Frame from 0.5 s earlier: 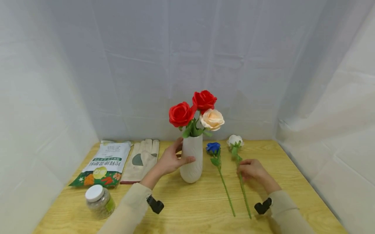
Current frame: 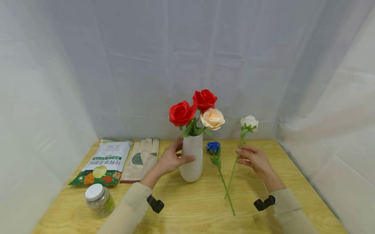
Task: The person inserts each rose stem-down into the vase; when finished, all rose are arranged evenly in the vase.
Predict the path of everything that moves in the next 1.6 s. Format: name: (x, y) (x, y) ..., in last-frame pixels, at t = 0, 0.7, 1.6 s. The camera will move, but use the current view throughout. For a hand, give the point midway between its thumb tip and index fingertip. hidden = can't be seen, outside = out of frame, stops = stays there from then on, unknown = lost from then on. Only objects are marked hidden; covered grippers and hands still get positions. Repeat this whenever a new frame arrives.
white rose: (248, 125) (290, 115) (303, 93)
right hand: (232, 148) (241, 131) (244, 110)

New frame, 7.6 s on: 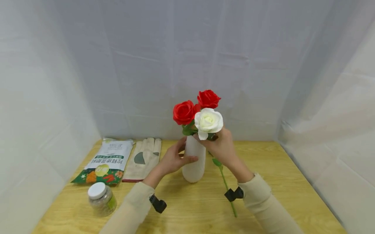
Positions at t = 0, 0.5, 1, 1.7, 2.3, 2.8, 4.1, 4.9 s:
white rose: (209, 123) (199, 121) (196, 121) (200, 122) stops
blue rose: hidden hidden hidden (216, 149) (216, 149) (215, 149) (223, 147) (239, 118)
right hand: (195, 130) (193, 128) (192, 131) (219, 140) (218, 159) (216, 169) (219, 173) (226, 143)

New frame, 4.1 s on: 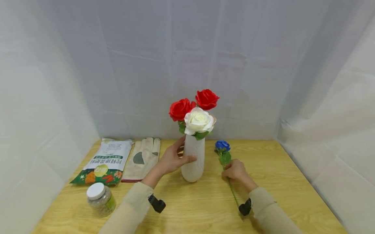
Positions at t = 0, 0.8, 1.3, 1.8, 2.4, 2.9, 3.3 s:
blue rose: (222, 147) (238, 117) (267, 105) (290, 111) (302, 101) (292, 87) (269, 82)
right hand: (218, 172) (225, 143) (233, 129) (245, 120) (245, 112) (237, 108) (220, 109)

